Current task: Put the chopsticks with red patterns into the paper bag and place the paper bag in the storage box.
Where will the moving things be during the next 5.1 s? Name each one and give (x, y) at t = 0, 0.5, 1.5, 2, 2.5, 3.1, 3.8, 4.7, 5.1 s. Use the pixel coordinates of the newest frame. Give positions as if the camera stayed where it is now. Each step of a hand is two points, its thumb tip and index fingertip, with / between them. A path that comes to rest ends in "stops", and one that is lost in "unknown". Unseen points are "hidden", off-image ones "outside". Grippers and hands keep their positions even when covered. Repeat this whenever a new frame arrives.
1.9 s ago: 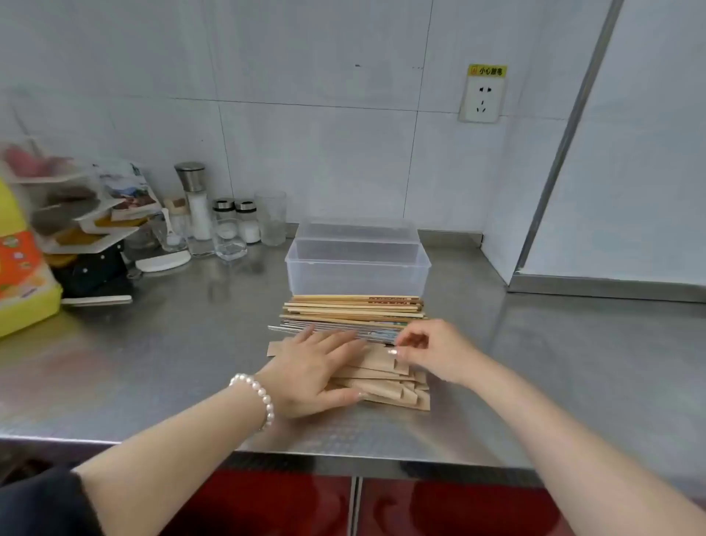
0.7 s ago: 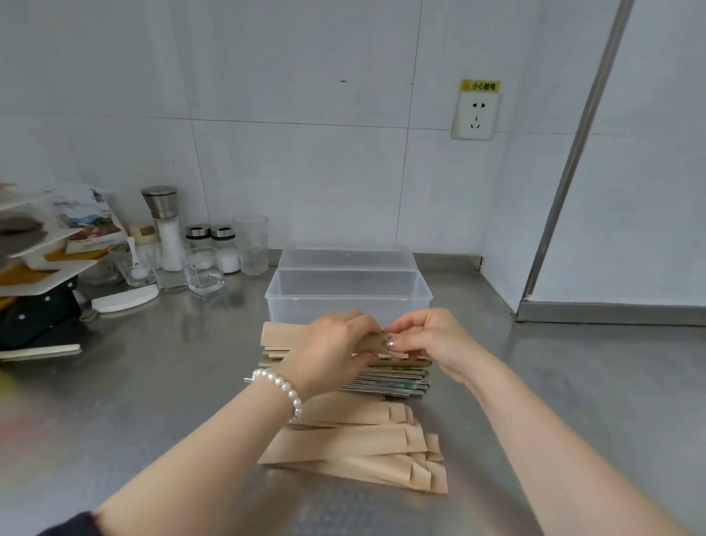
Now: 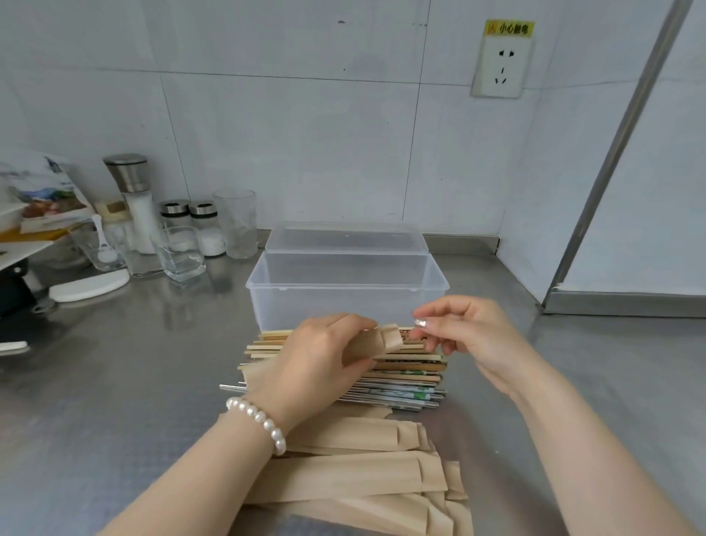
brown paper chopstick bag: (325, 356) (292, 345) (300, 362) (301, 355) (288, 349) (288, 347) (296, 346) (291, 348) (293, 351)
red-patterned wooden chopstick: hidden (350, 336) (346, 341) (356, 320) (428, 293) (445, 315) (331, 344) (325, 348) (326, 350)
left hand: (370, 361)/(374, 327) (339, 345)/(348, 314) (351, 363)/(358, 334) (350, 359)/(357, 326) (338, 348)/(344, 318) (338, 347)/(345, 314) (345, 347)/(355, 316) (341, 352)/(350, 322) (341, 356)/(351, 324)
right hand: (416, 323)/(412, 316) (430, 329)/(415, 321) (410, 340)/(403, 336) (437, 297)/(434, 298) (518, 293)/(515, 293) (539, 293)/(535, 292) (408, 336)/(404, 338) (407, 326)/(410, 323) (406, 335)/(412, 337)

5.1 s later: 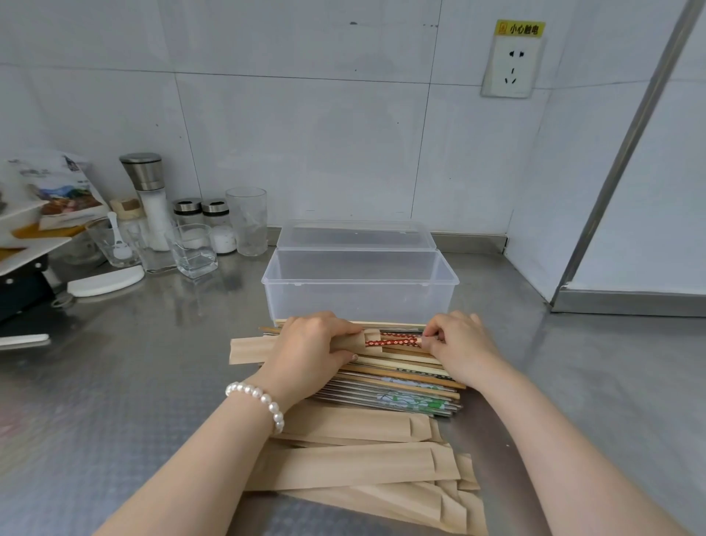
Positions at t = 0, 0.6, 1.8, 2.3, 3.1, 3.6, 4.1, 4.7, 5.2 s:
brown paper chopstick bag: (307, 346) (307, 347) (306, 338) (303, 334) (326, 321) (354, 268) (340, 274) (338, 302) (338, 302)
red-patterned wooden chopstick: (340, 345) (339, 343) (338, 331) (340, 331) (363, 312) (374, 260) (355, 271) (354, 300) (354, 300)
red-patterned wooden chopstick: (353, 334) (430, 268) (398, 312) (347, 326) (363, 308) (372, 256) (354, 267) (354, 298) (354, 298)
left hand: (354, 351)/(363, 320) (355, 351)/(361, 320) (354, 335)/(358, 305) (352, 339)/(362, 309) (365, 327)/(368, 274) (341, 320)/(318, 259) (346, 324)/(319, 262) (370, 333)/(363, 301) (394, 444)/(394, 403)
right hand: (416, 332)/(421, 333) (509, 291)/(509, 291) (479, 286)/(469, 291) (430, 308)/(423, 335) (444, 296)/(425, 292) (445, 236)/(432, 241) (412, 253)/(416, 259) (422, 270)/(408, 267) (430, 441)/(422, 414)

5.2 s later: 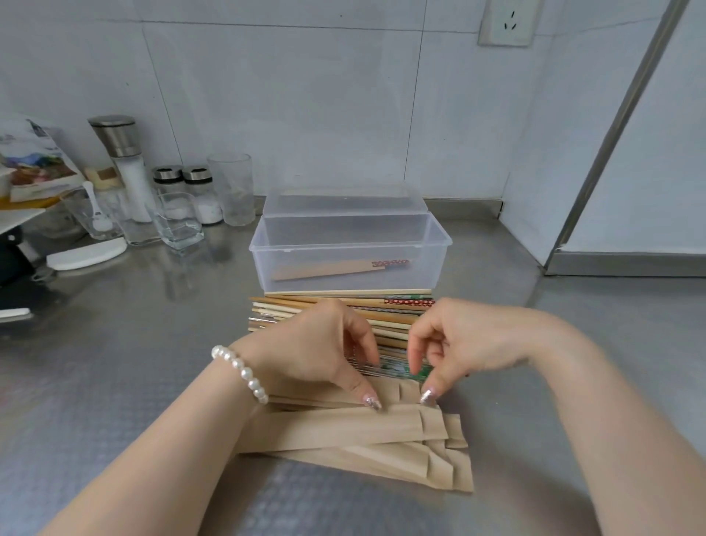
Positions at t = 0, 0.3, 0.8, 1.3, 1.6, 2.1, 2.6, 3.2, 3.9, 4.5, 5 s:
brown paper chopstick bag: (342, 392) (341, 385) (331, 328) (311, 322) (314, 323) (317, 323) (313, 325) (303, 317) (308, 315) (311, 317) (305, 315)
red-patterned wooden chopstick: (351, 300) (351, 300) (351, 300) (351, 300) (351, 300) (353, 303) (411, 271) (467, 272) (362, 301) (348, 310) (342, 306)
left hand: (383, 405)/(383, 366) (379, 405)/(379, 377) (388, 354)/(391, 308) (366, 337)/(369, 302) (368, 338)/(372, 302) (371, 333)/(374, 298) (373, 331)/(366, 291) (361, 317)/(355, 281) (362, 315)/(362, 278) (366, 318)/(366, 280) (360, 315)/(359, 278)
right hand: (419, 402)/(412, 376) (401, 397)/(399, 379) (402, 322)/(408, 320) (438, 294)/(434, 296) (430, 296)/(427, 295) (433, 304)/(431, 305) (491, 240)/(492, 235) (550, 234)/(554, 232) (435, 283)/(433, 263) (417, 299)/(411, 274) (420, 298)/(418, 296)

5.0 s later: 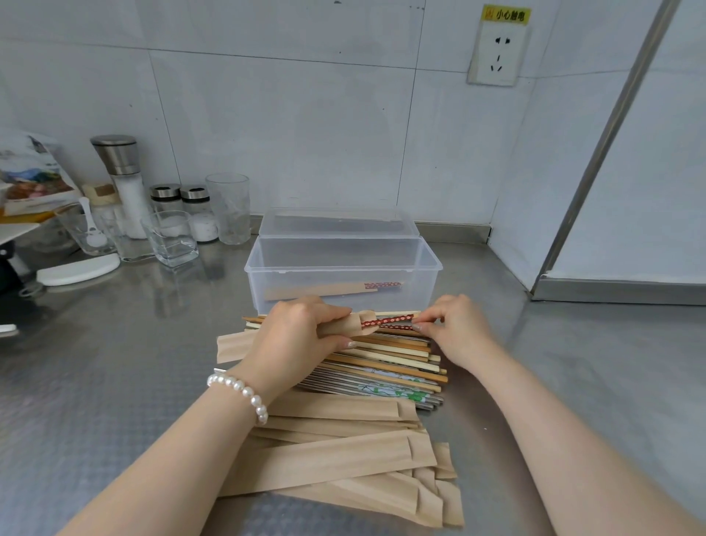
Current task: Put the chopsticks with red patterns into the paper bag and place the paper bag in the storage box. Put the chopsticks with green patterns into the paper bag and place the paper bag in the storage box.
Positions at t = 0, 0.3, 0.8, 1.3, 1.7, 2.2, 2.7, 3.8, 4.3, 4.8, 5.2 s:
brown paper chopstick bag: (298, 336) (299, 336) (301, 337) (301, 337) (300, 336) (296, 335) (294, 335) (363, 222) (347, 283) (334, 284) (323, 297)
red-patterned wooden chopstick: (335, 328) (337, 330) (338, 330) (337, 332) (337, 331) (332, 326) (331, 331) (390, 229) (366, 275) (348, 282) (340, 297)
red-patterned wooden chopstick: (341, 325) (341, 326) (344, 329) (354, 309) (440, 274) (445, 290) (341, 324) (390, 225) (365, 272) (348, 279) (340, 294)
left hand: (352, 338)/(352, 301) (355, 339)/(354, 302) (355, 339)/(356, 303) (354, 340)/(358, 306) (354, 338)/(352, 302) (349, 333)/(346, 299) (347, 336)/(349, 305) (319, 280)/(311, 248) (292, 285)/(292, 255) (296, 291)/(298, 261) (348, 336)/(349, 335)
right hand: (412, 321)/(409, 318) (411, 330)/(409, 328) (414, 341)/(416, 337) (427, 316)/(429, 313) (523, 250)/(525, 258) (522, 253)/(528, 261) (416, 309)/(419, 310) (470, 230)/(465, 231) (419, 239)/(418, 247) (409, 242)/(413, 257) (425, 229)/(416, 255)

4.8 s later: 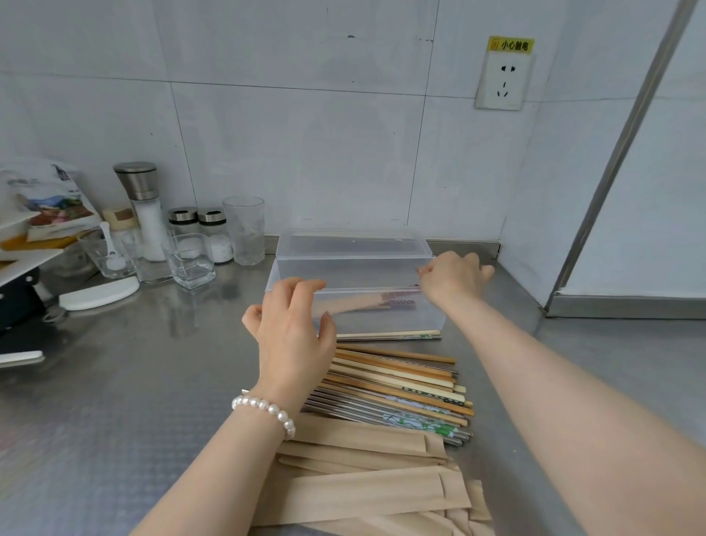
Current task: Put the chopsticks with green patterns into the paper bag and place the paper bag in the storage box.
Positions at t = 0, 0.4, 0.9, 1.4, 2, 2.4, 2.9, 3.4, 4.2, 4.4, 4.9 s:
brown paper chopstick bag: (351, 304) (344, 318) stops
brown paper chopstick bag: (367, 437) (367, 437) (368, 441) (366, 431) (342, 352) (344, 368) (342, 372) (352, 367) (334, 350) stops
red-patterned wooden chopstick: (364, 302) (360, 318) stops
red-patterned wooden chopstick: (364, 298) (360, 315) stops
green-patterned wooden chopstick: (377, 385) (377, 385) (377, 385) (377, 385) (377, 385) (377, 385) (377, 380) (385, 347) (470, 294) (482, 302) (473, 312)
left hand: (322, 315)/(323, 285) (374, 359)/(374, 357) (421, 439)/(403, 410) (411, 441)/(408, 431) (378, 347)/(379, 345) (398, 360)/(393, 342) (400, 370)/(406, 331) (401, 372)/(407, 345) (378, 349)/(386, 323) (373, 347)/(380, 322) (379, 350)/(388, 326)
right hand: (425, 262)/(429, 276) (444, 252)/(436, 276) (454, 416)/(458, 405) (464, 394)/(462, 394) (451, 387)/(455, 382) (452, 395)/(455, 390) (449, 391)/(454, 389) (463, 335)/(445, 335) (559, 261)/(548, 274) (577, 261)/(563, 277) (557, 264)/(548, 280)

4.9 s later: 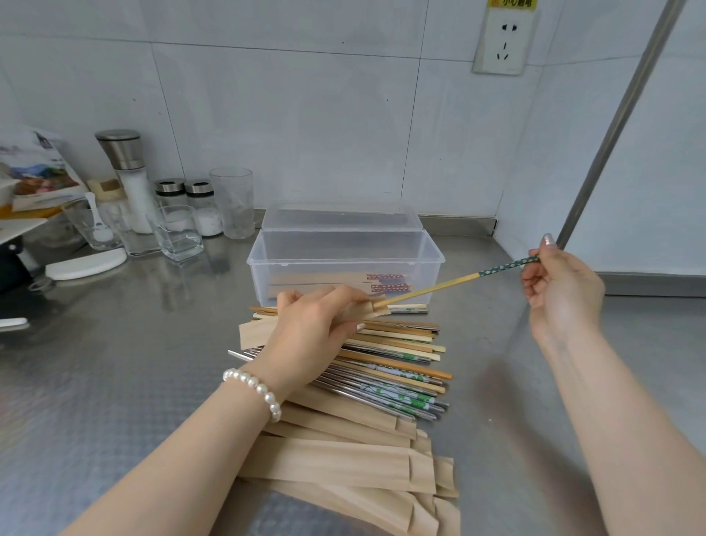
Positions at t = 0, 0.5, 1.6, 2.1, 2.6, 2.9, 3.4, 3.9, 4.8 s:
brown paper chopstick bag: (314, 320) (297, 330) (304, 334) (285, 336) (293, 336) (297, 336) (301, 338) stops
green-patterned wooden chopstick: (455, 282) (414, 295) (342, 321) (324, 325) (329, 324) (335, 329) stops
green-patterned wooden chopstick: (363, 364) (363, 364) (363, 364) (363, 364) (363, 364) (354, 355) (351, 354) (352, 351) (462, 291)
left hand: (359, 320)/(368, 296) (360, 313)/(361, 278) (344, 302)/(360, 288) (328, 297)/(332, 300) (349, 307)/(341, 303) (350, 323)/(347, 311) (355, 328)/(350, 320) stops
right hand: (545, 234)/(535, 251) (491, 259)/(490, 268) (424, 299)/(409, 296) (414, 373)/(416, 370) (415, 369)/(415, 365) (425, 371)/(428, 366) (421, 362)/(424, 361) (420, 351)/(423, 353) (560, 242)/(537, 261)

